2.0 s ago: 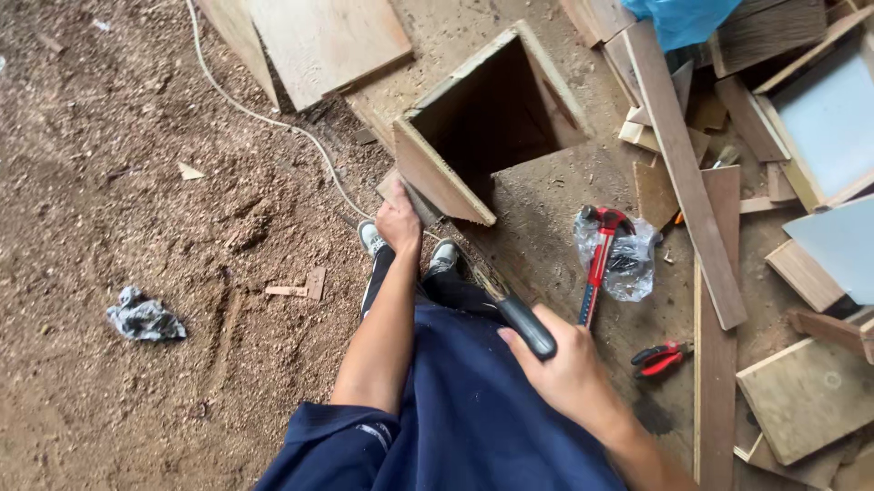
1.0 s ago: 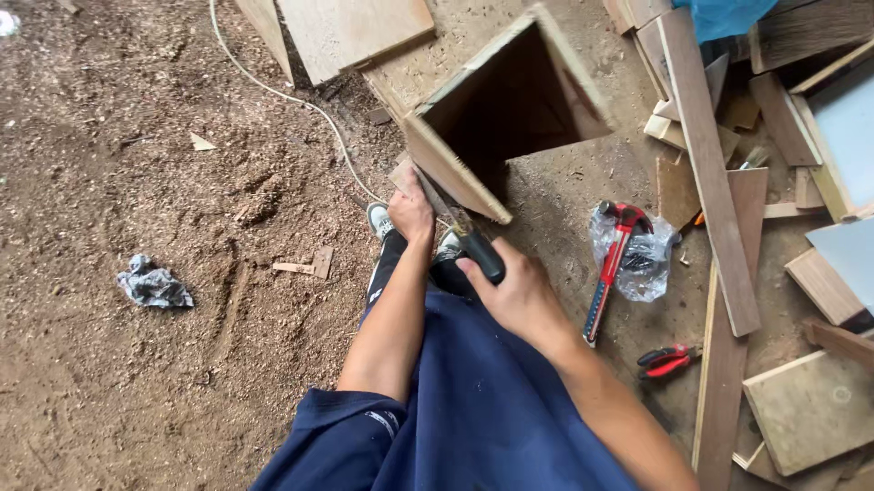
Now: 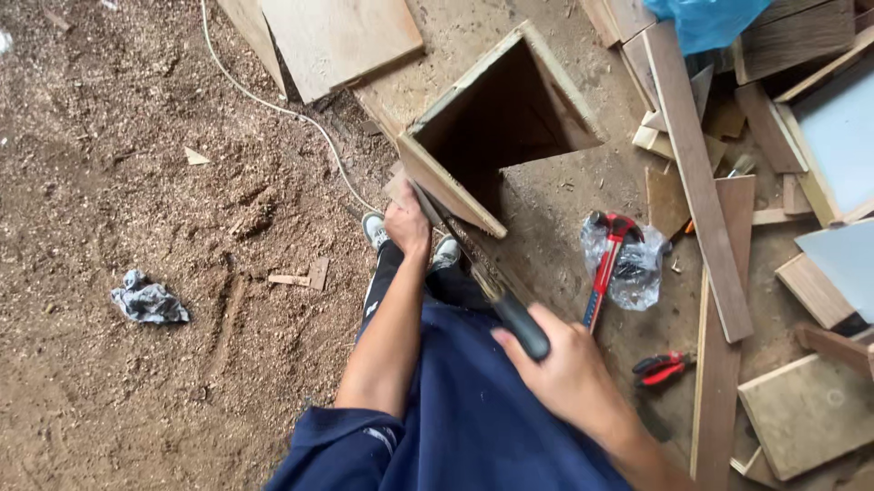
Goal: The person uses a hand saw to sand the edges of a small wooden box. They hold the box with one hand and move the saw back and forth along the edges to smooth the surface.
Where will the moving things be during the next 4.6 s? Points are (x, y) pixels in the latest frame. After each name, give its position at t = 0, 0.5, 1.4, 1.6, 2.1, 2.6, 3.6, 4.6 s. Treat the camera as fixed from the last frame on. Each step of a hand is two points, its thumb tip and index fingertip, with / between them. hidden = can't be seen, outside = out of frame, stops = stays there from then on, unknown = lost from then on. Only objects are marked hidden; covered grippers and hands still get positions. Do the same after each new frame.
hand saw with black handle: (488, 286) (514, 300) (488, 246) (483, 247) (482, 243) (476, 248) (484, 259) (456, 244)
open plywood box: (492, 130) (491, 125) (499, 155) (496, 154) (487, 142) (490, 157) (451, 140) (457, 142)
left hand: (407, 183)/(421, 205) (406, 179)/(416, 204) (427, 203)/(426, 210) (433, 208)/(431, 210) (434, 208)/(428, 214) (432, 209)/(426, 215) (387, 186)/(407, 192) (386, 181)/(401, 193)
right hand: (500, 333)/(512, 317) (520, 344)/(536, 332) (501, 280)/(514, 265) (496, 282)/(510, 268) (488, 277)/(503, 260) (481, 285)/(501, 273) (485, 292)/(507, 275) (458, 264)/(478, 248)

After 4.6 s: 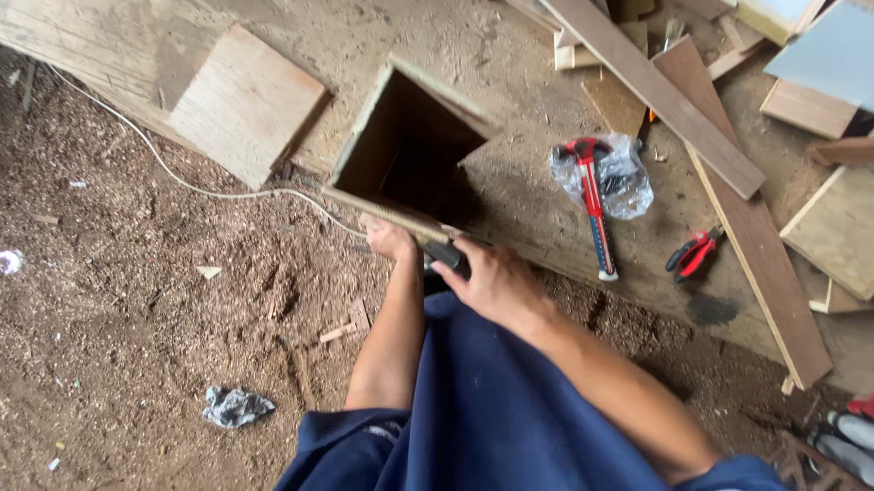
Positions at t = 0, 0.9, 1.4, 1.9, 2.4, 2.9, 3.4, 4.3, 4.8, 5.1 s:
hand saw with black handle: (423, 245) (452, 267) (458, 268) (454, 257) (435, 253) (427, 246) (417, 242) (446, 260) (445, 254) (438, 251)
open plywood box: (408, 150) (422, 149) (429, 138) (431, 136) (432, 139) (425, 131) (435, 134) (412, 141) (426, 153) (434, 147)
left hand: (363, 217)/(384, 220) (367, 205)/(388, 212) (370, 205)/(394, 220) (370, 204)/(394, 214) (367, 204)/(388, 210) (365, 203)/(375, 204) (368, 203)/(389, 210) (367, 210)/(378, 209) (370, 206)/(388, 214) (373, 205)/(393, 212)
right hand: (433, 263)/(446, 240) (475, 304)/(495, 292) (487, 318)/(507, 307) (480, 302)/(495, 282) (456, 287)/(468, 268) (440, 273)/(454, 256) (431, 272)/(448, 258) (468, 301)/(481, 283) (458, 279)/(471, 265) (453, 273)/(464, 256)

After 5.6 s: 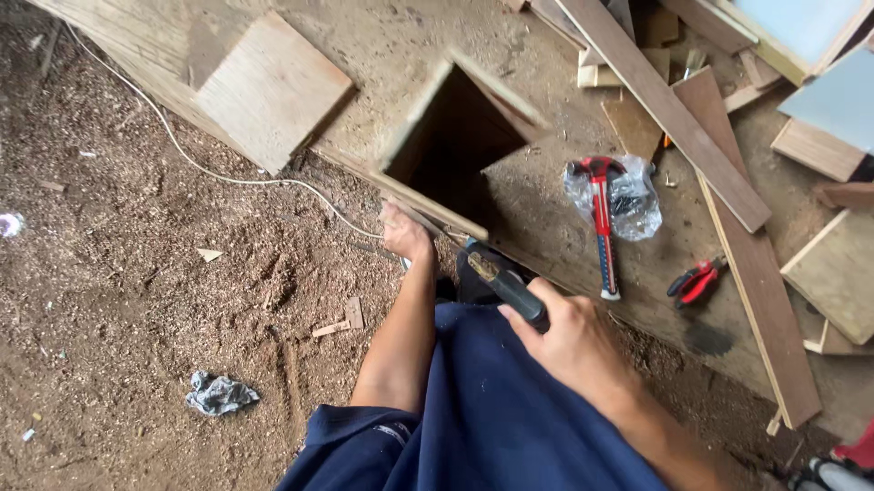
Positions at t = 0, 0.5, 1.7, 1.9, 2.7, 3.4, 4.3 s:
hand saw with black handle: (482, 267) (471, 257) (461, 262) (466, 258) (465, 247) (465, 249) (475, 261)
open plywood box: (455, 143) (445, 156) (442, 149) (451, 147) (432, 132) (453, 152) (483, 163)
left hand: (387, 204)/(401, 210) (384, 208)/(407, 219) (396, 209)/(410, 219) stops
right hand: (508, 311)/(530, 307) (476, 285)/(493, 277) (479, 296)/(488, 276) (482, 288)/(492, 269) (482, 282)/(499, 271) (482, 284)/(495, 268) (489, 295)/(512, 289)

